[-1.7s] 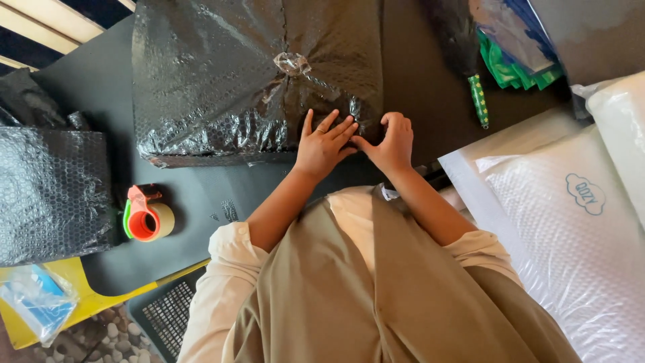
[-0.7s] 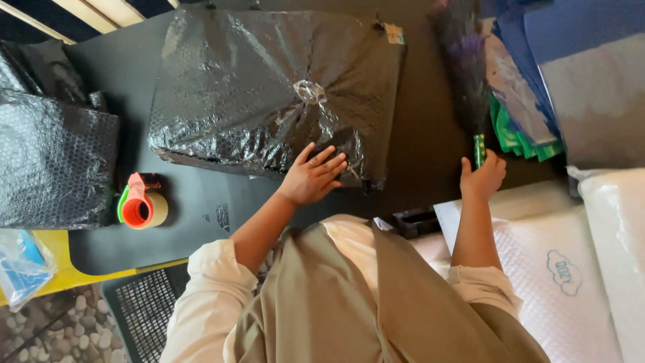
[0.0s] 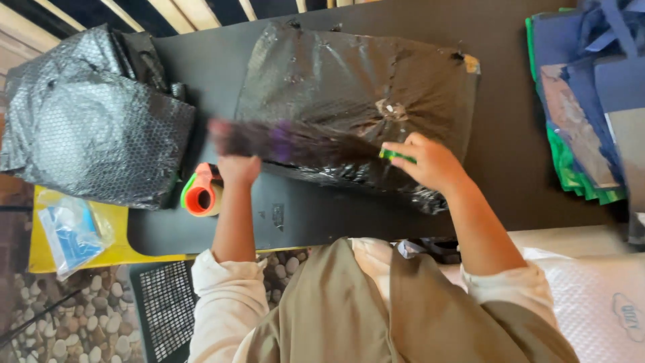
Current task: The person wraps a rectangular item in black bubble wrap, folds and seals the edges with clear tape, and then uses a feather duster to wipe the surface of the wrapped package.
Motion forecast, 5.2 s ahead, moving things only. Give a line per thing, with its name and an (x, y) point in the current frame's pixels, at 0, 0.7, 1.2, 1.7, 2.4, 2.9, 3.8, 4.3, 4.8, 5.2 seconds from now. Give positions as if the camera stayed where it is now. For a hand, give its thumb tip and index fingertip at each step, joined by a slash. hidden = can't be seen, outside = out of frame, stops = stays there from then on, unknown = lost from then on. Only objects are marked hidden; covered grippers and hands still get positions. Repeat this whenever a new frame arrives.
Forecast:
black bubble-wrapped rectangular package: (355, 113) (345, 123) (345, 121) (345, 121) (345, 121) (345, 121) (345, 121) (345, 121) (345, 121) (353, 126)
feather duster with green handle: (312, 146) (319, 89) (357, 82) (377, 170) (409, 63) (389, 77) (425, 136) (428, 113) (507, 113) (496, 99)
left hand: (258, 151)/(241, 142) (275, 198)/(244, 179) (294, 181)/(275, 147) (296, 186)/(285, 147) (307, 184)/(286, 148) (307, 183)/(286, 148) (305, 181)/(285, 148) (304, 181)/(285, 148) (233, 175)/(227, 165) (239, 207)/(219, 179)
right hand: (394, 162)/(388, 147) (379, 140)/(379, 124) (396, 142)/(398, 126) (476, 190)/(464, 179) (464, 131)/(465, 115) (450, 140)/(451, 124) (500, 194)/(493, 182) (499, 185)/(493, 173) (498, 187)/(503, 181) (507, 158)/(484, 160)

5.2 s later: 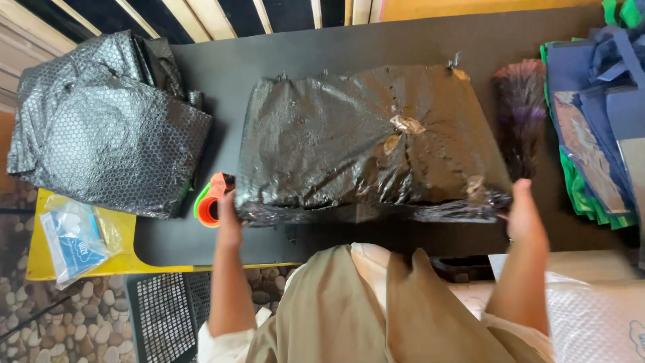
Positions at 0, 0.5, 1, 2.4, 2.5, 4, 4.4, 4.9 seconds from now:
black bubble-wrapped rectangular package: (373, 143) (356, 154) (352, 139) (344, 142) stops
feather duster with green handle: (520, 129) (520, 129) (520, 129) (270, 169) (297, 117) (331, 173) (363, 126) (399, 104)
left hand: (250, 219)/(233, 189) (207, 166)/(205, 149) (266, 183)/(235, 165) (273, 187)/(238, 168) (271, 184)/(237, 164) (292, 191)/(263, 170) (292, 192)/(263, 162) (293, 191)/(263, 162)
right hand: (525, 181)/(499, 182) (514, 147)/(507, 129) (502, 202)/(543, 195) (353, 205)/(351, 191) (355, 188)/(358, 172) (423, 197)/(415, 187) (434, 184)/(427, 172) (449, 175)/(447, 163)

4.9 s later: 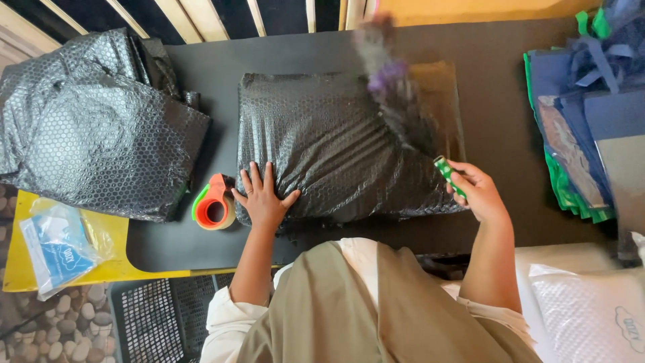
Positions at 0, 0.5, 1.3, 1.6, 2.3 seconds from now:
feather duster with green handle: (405, 106) (470, 117) (428, 131) (417, 159) (504, 136)
left hand: (299, 192)/(268, 163) (298, 192)/(268, 164) (297, 192)/(267, 165) (296, 192)/(266, 165) (282, 177)/(244, 181)
right hand: (453, 174)/(450, 162) (495, 191)/(494, 179) (505, 211)/(495, 193) (490, 212)/(483, 199) (470, 148)/(476, 149)

